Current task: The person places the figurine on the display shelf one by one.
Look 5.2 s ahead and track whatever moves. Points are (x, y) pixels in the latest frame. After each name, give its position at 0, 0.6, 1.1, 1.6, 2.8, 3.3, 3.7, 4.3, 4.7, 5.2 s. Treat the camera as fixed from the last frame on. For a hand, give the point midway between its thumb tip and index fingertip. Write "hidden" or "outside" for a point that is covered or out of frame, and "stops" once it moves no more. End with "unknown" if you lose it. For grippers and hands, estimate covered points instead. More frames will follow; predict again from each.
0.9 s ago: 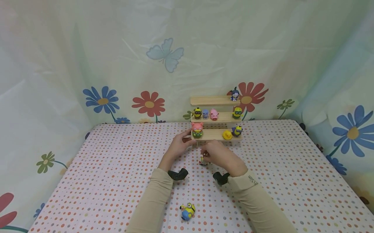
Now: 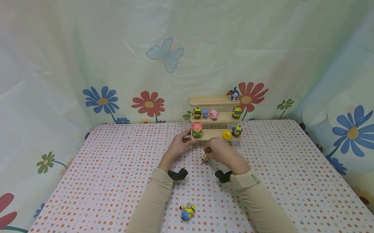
minion figurine in pale outfit: (206, 157) (205, 152) (205, 143) (206, 133) stops
right hand: (214, 155) (214, 149) (215, 142) (216, 132) (217, 131) stops

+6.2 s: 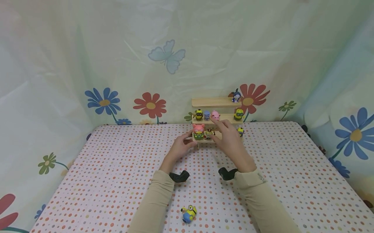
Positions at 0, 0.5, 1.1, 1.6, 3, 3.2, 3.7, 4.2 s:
yellow minion figurine in blue overalls: (189, 214) (189, 214) (189, 214) (187, 217) (219, 160) (218, 160) (221, 155) (223, 142)
right hand: (219, 128) (200, 176) (193, 207) (191, 216) (224, 158) (225, 158) (226, 154) (228, 146)

